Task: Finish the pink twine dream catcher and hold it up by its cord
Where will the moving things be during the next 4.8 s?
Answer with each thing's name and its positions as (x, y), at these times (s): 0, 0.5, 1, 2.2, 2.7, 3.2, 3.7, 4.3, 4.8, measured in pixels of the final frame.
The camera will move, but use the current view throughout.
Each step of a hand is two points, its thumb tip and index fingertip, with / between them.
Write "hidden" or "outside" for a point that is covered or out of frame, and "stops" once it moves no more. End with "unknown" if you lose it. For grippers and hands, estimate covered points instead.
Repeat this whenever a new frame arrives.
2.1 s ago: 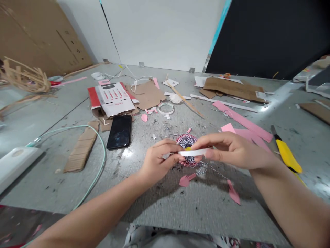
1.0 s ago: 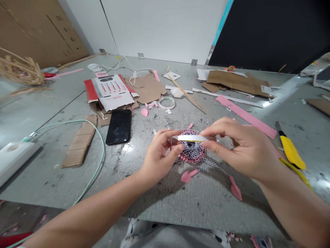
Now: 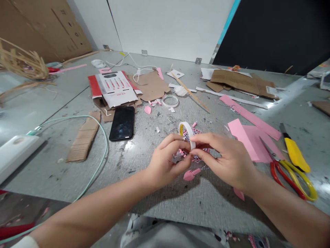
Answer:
white tape roll with yellow core: (187, 135) (187, 135) (186, 134) (188, 137) (193, 140) (193, 119) (186, 115) stops
left hand: (189, 154)/(192, 153) (191, 156)/(194, 152) (189, 153)/(192, 151) (189, 151)/(193, 148) (190, 152)/(195, 154) (171, 135)/(181, 129) (183, 140)/(177, 129) (181, 142)/(184, 145) (178, 143)/(185, 143)
right hand: (195, 149)/(190, 145) (197, 151)/(194, 149) (198, 145)/(191, 145) (198, 150)/(191, 151) (203, 154)/(195, 157) (201, 112)/(205, 98) (195, 110)/(193, 111) (173, 117)/(170, 115) (148, 110)/(151, 109)

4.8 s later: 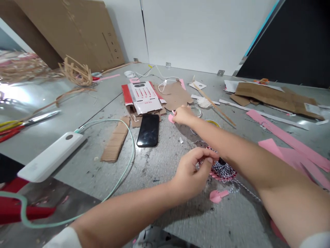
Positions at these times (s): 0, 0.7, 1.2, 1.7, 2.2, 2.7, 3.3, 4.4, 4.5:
pink paper leaf: (171, 118) (231, 165) (229, 166) (237, 173) (235, 173) (237, 174) (237, 176) (235, 180) (235, 179)
left hand: (210, 159)/(218, 160) (225, 164)/(222, 166) (223, 165)/(224, 165) (227, 171)/(231, 171) (226, 172)/(229, 170) (226, 173)/(231, 172) (228, 174)/(231, 175) (225, 177)/(227, 180) (226, 178)/(228, 182)
right hand: (172, 119)/(175, 118) (228, 170)/(227, 168) (238, 162)/(238, 163) (233, 166)/(231, 166) (239, 164)/(238, 165) (237, 166)/(235, 167) (236, 168)/(234, 170) (234, 177)/(229, 179) (235, 178)/(231, 181)

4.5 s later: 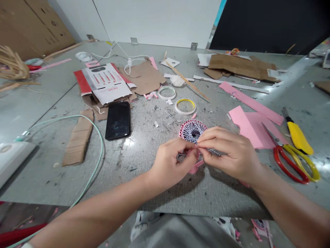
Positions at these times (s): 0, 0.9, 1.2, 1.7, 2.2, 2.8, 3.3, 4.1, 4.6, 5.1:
pink paper leaf: (195, 151) (198, 149) (196, 150) (200, 155) (196, 150) (196, 150) (188, 140) (186, 144) (188, 146) (188, 147)
left hand: (195, 151)/(197, 154) (197, 150)/(201, 151) (199, 147)/(202, 152) (204, 153)/(205, 154) (200, 145)/(197, 151) (200, 147)/(197, 151) (194, 141)/(191, 142) (191, 144)/(193, 146) stops
right hand: (201, 149)/(197, 153) (216, 122)/(211, 120) (197, 147)/(191, 142) (200, 152)/(200, 146) (201, 139)/(197, 144) (207, 134)/(203, 138) (204, 137)/(198, 130) (200, 143)/(194, 135) (200, 146)/(197, 135) (200, 145)/(195, 138)

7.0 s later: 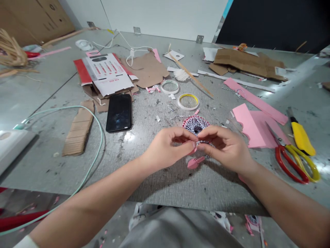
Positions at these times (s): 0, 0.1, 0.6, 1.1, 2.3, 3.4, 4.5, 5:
left hand: (195, 146)/(198, 144) (195, 146)/(198, 143) (195, 145)/(199, 145) (195, 145)/(201, 147) (198, 144)/(197, 146) (199, 155)/(196, 143) (199, 146)/(195, 139) (199, 146)/(195, 140)
right hand: (198, 147)/(197, 139) (198, 147)/(199, 138) (197, 148)/(198, 140) (196, 146)/(198, 140) (197, 146)/(197, 144) (199, 157)/(200, 160) (203, 144)/(199, 143) (201, 140)/(197, 142)

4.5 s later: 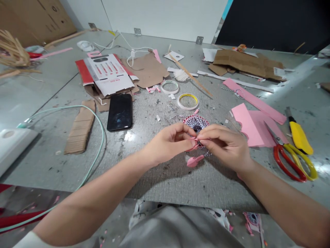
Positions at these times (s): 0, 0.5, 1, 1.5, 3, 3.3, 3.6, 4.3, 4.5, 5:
pink paper leaf: (194, 143) (194, 143) (188, 139) (154, 179) (153, 173) (152, 175) (149, 180) (147, 171) (144, 169) (207, 241)
pink twine dream catcher: (196, 130) (196, 130) (196, 130) (194, 130) (194, 134) (194, 133) (195, 132) (200, 136) (215, 134) (224, 116)
left hand: (198, 143)/(194, 137) (198, 144)/(194, 139) (191, 138)/(188, 139) (162, 173)/(165, 176) (156, 174)/(158, 170) (155, 175)/(159, 174) (152, 177)/(159, 177) (149, 171)/(156, 170) (148, 168)/(154, 165) (167, 155)/(172, 145)
right hand: (201, 142)/(198, 141) (200, 138)/(196, 140) (203, 139)/(194, 127) (187, 147)/(183, 147) (161, 173)/(164, 172) (165, 171)/(167, 166) (200, 111)/(197, 111) (221, 101)/(214, 101) (270, 79)/(245, 89) unknown

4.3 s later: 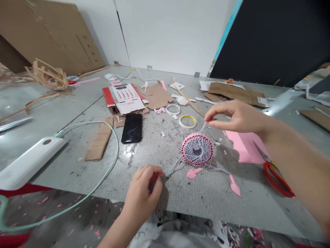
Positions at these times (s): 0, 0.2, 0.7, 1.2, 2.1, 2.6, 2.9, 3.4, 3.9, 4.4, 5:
pink paper leaf: (154, 176) (152, 175) (196, 200) hidden hidden hidden hidden (184, 166) (181, 160) (178, 154) (174, 148)
pink twine dream catcher: (197, 149) (206, 146) (206, 134) (245, 111) (235, 100) (246, 93) (249, 86) (255, 79) (244, 84) (253, 87) (256, 76)
left hand: (156, 177)/(162, 176) (155, 174)/(160, 172) (172, 162)/(175, 154) (196, 155)/(195, 133) (203, 159)/(193, 138) (195, 158)/(195, 148) (185, 152)/(189, 143) (183, 157)/(181, 154) (182, 158)/(180, 158) (183, 157)/(185, 152) (185, 161)/(175, 144)
right hand: (210, 124)/(206, 124) (227, 115)/(218, 119) (277, 56)/(264, 50) unknown

